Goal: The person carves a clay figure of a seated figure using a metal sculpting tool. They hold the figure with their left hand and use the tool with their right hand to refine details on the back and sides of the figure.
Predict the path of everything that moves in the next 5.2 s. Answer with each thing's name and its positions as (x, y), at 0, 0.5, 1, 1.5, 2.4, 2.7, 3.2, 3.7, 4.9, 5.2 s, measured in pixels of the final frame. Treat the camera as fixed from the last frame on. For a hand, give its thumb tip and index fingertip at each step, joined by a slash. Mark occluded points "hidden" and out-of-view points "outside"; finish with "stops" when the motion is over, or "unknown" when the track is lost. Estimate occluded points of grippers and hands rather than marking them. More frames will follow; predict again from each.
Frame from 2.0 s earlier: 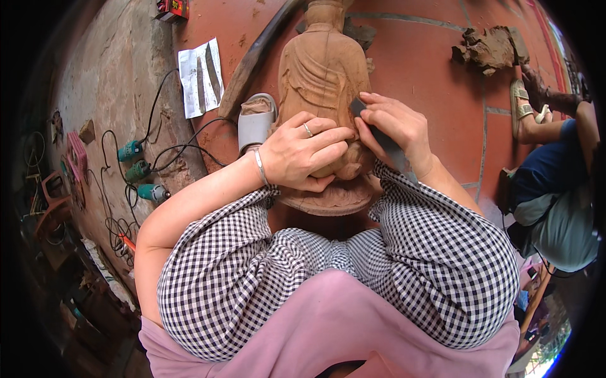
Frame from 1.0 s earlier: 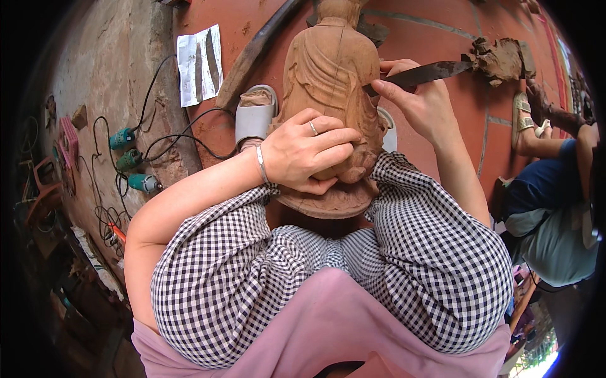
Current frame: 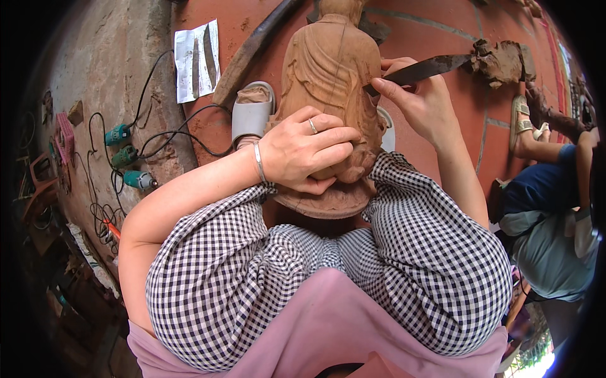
dark pointed flat blade: (418, 72) (420, 97) (415, 115) (407, 118) (414, 138) (414, 111) (420, 122) (420, 96) (420, 127) (419, 125)
right hand: (375, 87)/(379, 79) (376, 92)/(381, 91) (377, 92)/(385, 81) (372, 86)/(378, 85) (379, 110)/(382, 107) (379, 84)/(383, 79) (383, 98)/(387, 92) (382, 75)/(386, 67) (387, 103)/(389, 95) (386, 98)/(389, 90)

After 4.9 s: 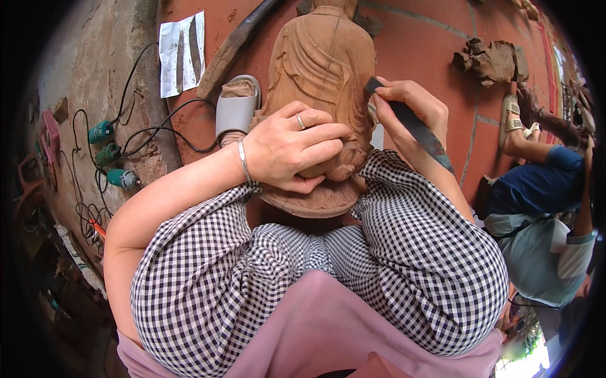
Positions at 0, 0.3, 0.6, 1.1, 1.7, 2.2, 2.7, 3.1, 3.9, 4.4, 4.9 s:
carved brown seated statue: (319, 94) (319, 94) (319, 92) (318, 93) (319, 93) (312, 89) (312, 89) (312, 89) (312, 89) (304, 95) (308, 93)
dark pointed flat blade: (412, 123) (411, 121) (410, 121) (414, 111) (419, 136) (356, 124) (183, 44) (191, 49) stops
long curved blade with rounded end: (180, 60) (180, 60) (180, 60) (180, 60) (180, 60) (180, 60) hidden hidden (369, 136) (427, 68) (417, 46)
left hand: (312, 170)/(331, 147) (312, 170)/(331, 147) (310, 170)/(332, 144) (308, 170)/(332, 144) (313, 173)/(332, 147) (361, 142)/(373, 121) (187, 47)/(185, 47) (189, 69)/(183, 66) (376, 148)/(364, 147) (319, 192)/(321, 185) (327, 194)/(331, 186)
right hand: (378, 97)/(380, 89) (377, 93)/(380, 84) (376, 94)/(380, 87) (374, 85)/(378, 81) (380, 114)/(385, 111) (321, 165)/(330, 142) (344, 126)/(345, 133) (355, 120)/(355, 131) (365, 74)/(352, 54) (370, 86)/(368, 77) (367, 82)/(371, 75)

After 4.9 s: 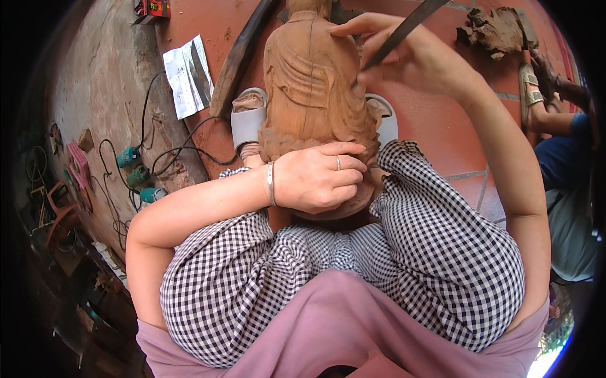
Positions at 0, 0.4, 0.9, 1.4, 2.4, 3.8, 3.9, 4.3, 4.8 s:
long curved blade with rounded end: (402, 31) (388, 23) (413, 37) (432, 15) (413, 107) (417, 134) (421, 125) (419, 121) (420, 142)
left hand: (342, 196)/(345, 188) (342, 196)/(344, 187) (344, 195)/(347, 188) (346, 194)/(354, 186) (359, 146)/(362, 137) (348, 152)/(348, 147) (353, 149)/(348, 145) (348, 147)/(352, 142) (346, 150)/(351, 145)
right hand: (362, 79)/(366, 70) (362, 55)/(363, 46) (368, 76)/(372, 67) (369, 27)/(368, 25) (359, 80)/(363, 71) (367, 102)/(371, 96) (368, 94)/(370, 86) (365, 93)/(366, 83) (375, 113)/(375, 105)

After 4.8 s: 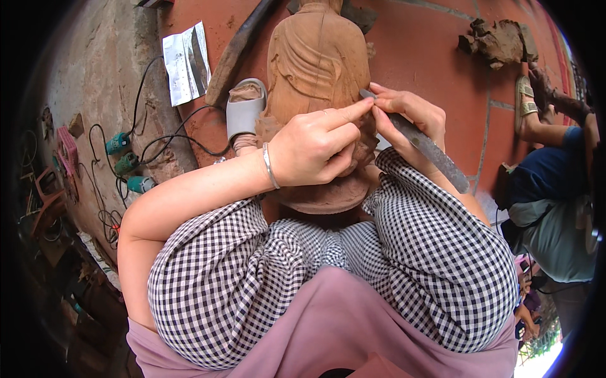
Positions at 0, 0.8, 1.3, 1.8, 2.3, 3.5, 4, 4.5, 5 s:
long curved blade with rounded end: (419, 140) (417, 125) (417, 102) (418, 112) (419, 101) (422, 113) (413, 102) (425, 129) (422, 119)
left hand: (344, 144)/(349, 139) (342, 145)/(349, 137) (348, 141)/(349, 132) (346, 137)/(357, 128) (343, 134)/(353, 122) (340, 133)/(350, 119) (344, 130)/(350, 117) (342, 131)/(346, 123) (342, 130)/(347, 125)
right hand: (375, 109)/(376, 101) (372, 99)/(374, 91) (365, 77)/(368, 66) (366, 81)/(369, 70) (363, 72)/(367, 62) (359, 76)/(367, 70) (360, 71)/(366, 67) (370, 93)/(375, 87) (370, 93)/(374, 86)

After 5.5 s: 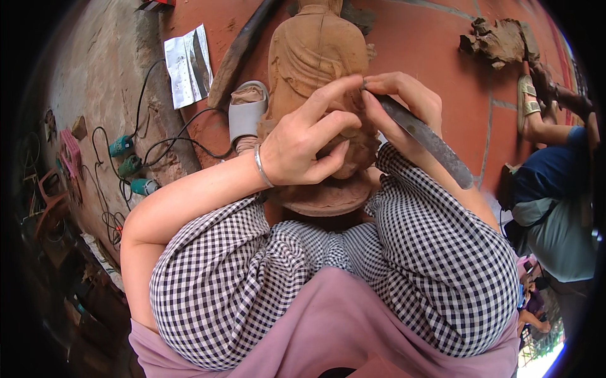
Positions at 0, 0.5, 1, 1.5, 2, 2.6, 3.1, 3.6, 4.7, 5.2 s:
long curved blade with rounded end: (419, 131) (407, 130) (411, 143) (419, 151) (416, 135) (418, 144) (446, 103) (411, 134) (398, 148) (402, 154)
left hand: (341, 141)/(351, 129) (339, 135)/(346, 128) (339, 141)/(347, 135) (337, 146)/(342, 141) (334, 146)/(339, 140) (332, 148)/(334, 142) (328, 159)/(352, 146) (306, 162)/(326, 146) (310, 159)/(330, 145) (312, 160)/(330, 146)
right hand: (366, 99)/(372, 90) (358, 84)/(364, 80) (367, 101)/(371, 97) (370, 115)/(374, 109) (369, 105)/(373, 100) (367, 110)/(371, 103) (389, 92)/(392, 85) (352, 110)/(356, 98) (350, 112)/(356, 112) (354, 117)/(360, 116)

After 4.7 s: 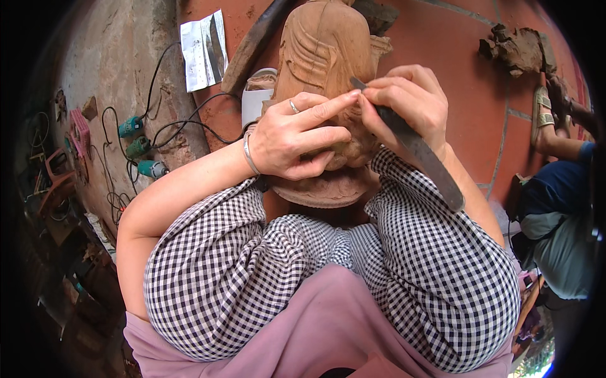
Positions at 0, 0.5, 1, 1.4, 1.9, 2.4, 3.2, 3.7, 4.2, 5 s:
long curved blade with rounded end: (414, 144) (417, 150) (415, 142) (417, 145) (427, 148) (435, 135) (404, 155) (413, 151) (452, 120) (418, 74)
left hand: (323, 149)/(344, 135) (324, 150)/(344, 137) (325, 149)/(345, 137) (325, 150)/(343, 137) (324, 149)/(343, 133) (321, 146)/(340, 129) (324, 143)/(345, 126) (325, 143)/(346, 125) (330, 141)/(351, 113) (327, 143)/(353, 120)
right hand: (367, 104)/(374, 103) (370, 109)/(376, 108) (367, 106)/(374, 103) (369, 106)/(375, 104) (372, 112)/(380, 109) (375, 113)/(382, 110) (359, 105)/(369, 107) (363, 108)/(370, 107) (390, 102)/(393, 95) (364, 104)/(376, 91)

